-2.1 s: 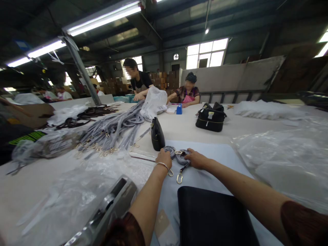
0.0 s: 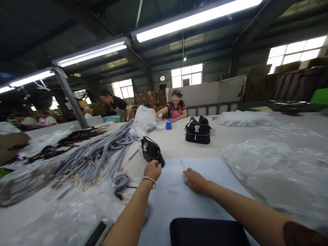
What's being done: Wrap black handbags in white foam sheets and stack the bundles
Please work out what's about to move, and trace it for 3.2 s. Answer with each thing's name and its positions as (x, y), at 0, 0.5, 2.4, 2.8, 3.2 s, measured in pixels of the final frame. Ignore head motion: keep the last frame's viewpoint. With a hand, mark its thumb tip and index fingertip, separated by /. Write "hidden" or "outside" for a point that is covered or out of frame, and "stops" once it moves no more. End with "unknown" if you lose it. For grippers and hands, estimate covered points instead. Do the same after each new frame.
left hand: (160, 165)/(160, 164) (163, 157)/(163, 158) (181, 124)/(177, 113) (175, 125)/(175, 126) (156, 125)/(153, 128)
right hand: (187, 183)/(184, 177) (189, 179)/(187, 181) stops

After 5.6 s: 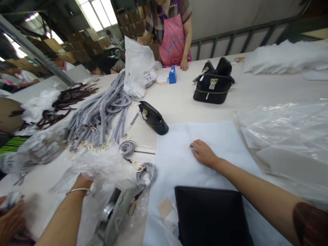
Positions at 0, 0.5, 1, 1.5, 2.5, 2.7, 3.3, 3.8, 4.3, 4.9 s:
white foam sheet: (202, 178) (202, 178) (202, 178) (202, 178) (201, 170) (201, 170) (202, 172) (203, 172) (206, 173) (211, 200)
right hand: (194, 150)/(190, 148) (193, 150)/(190, 148) (189, 141)/(186, 137) (189, 130)/(187, 131) (188, 141)/(186, 139) (185, 138)/(184, 131) (188, 136)/(187, 140) (192, 144)/(194, 149) (192, 140)/(189, 143) (226, 168)/(220, 162)

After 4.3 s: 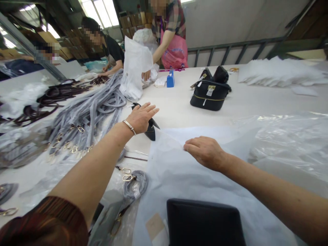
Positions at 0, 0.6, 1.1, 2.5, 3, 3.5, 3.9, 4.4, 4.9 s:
white foam sheet: (202, 184) (210, 226) outside outside outside outside outside outside outside
left hand: (149, 121)/(160, 111) (164, 188)/(159, 186) outside (144, 229)/(135, 217) (142, 197)/(139, 188) (150, 241)/(146, 215) outside outside outside
right hand: (189, 149)/(185, 151) (226, 183)/(219, 175) outside outside outside outside outside outside outside/(211, 222)

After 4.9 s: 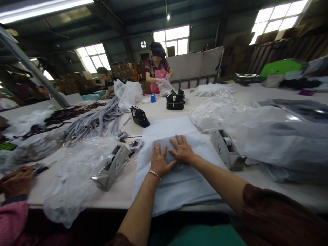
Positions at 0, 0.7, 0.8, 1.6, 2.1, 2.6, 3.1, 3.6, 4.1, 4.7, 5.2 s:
white foam sheet: (173, 159) (175, 158) (176, 157) (166, 155) (174, 156) (170, 160) (165, 159) (168, 157) (174, 156) (177, 157) (176, 156)
left hand: (175, 162)/(166, 146) (178, 164)/(166, 146) (178, 164)/(166, 146) (172, 166)/(170, 153) (173, 161)/(165, 146) (161, 175)/(158, 173) (146, 161)/(147, 162) (149, 153)/(148, 148) (179, 163)/(179, 152) stops
right hand: (169, 150)/(171, 139) (190, 163)/(186, 154) (195, 182)/(188, 177) (181, 170)/(182, 170) (177, 152)/(177, 152) (177, 151)/(177, 151) (180, 152)/(178, 152) (180, 151)/(179, 152) (183, 146)/(181, 144) (208, 155)/(211, 156) (211, 149)/(213, 153)

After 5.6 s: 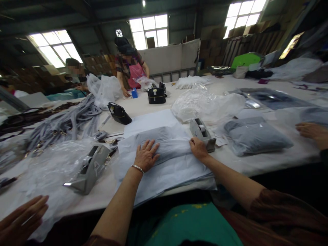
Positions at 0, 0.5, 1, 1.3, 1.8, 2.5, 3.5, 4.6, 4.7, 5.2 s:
white foam sheet: (156, 147) (154, 147) (155, 146) (155, 145) (155, 146) (156, 145) (148, 150) (153, 147) stops
left hand: (158, 155)/(159, 144) (158, 155)/(159, 145) (158, 155)/(159, 145) (157, 155)/(158, 144) (157, 156)/(159, 145) (158, 156)/(160, 145) (134, 154)/(133, 150) (148, 148)/(150, 140) (145, 146)/(147, 139) (154, 155)/(155, 146)
right hand: (190, 142)/(189, 142) (186, 137)/(186, 132) (184, 137)/(186, 133) (187, 132)/(188, 128) (183, 129)/(183, 131) (188, 129)/(185, 127) unknown

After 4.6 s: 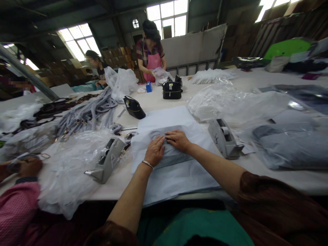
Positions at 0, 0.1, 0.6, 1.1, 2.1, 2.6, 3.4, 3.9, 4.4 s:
piece of clear tape: hidden hidden hidden hidden (245, 145) (224, 157) (175, 139) (173, 140) (176, 138)
left hand: (164, 146)/(165, 137) (160, 144)/(162, 136) (169, 154)/(171, 145) stops
right hand: (167, 141)/(165, 138) (167, 140)/(165, 138) (168, 139)/(165, 138) (193, 131)/(189, 126) (245, 144)/(245, 146) (227, 158)/(221, 155) (179, 140)/(175, 139) (177, 143)/(174, 139) (182, 138)/(182, 132)

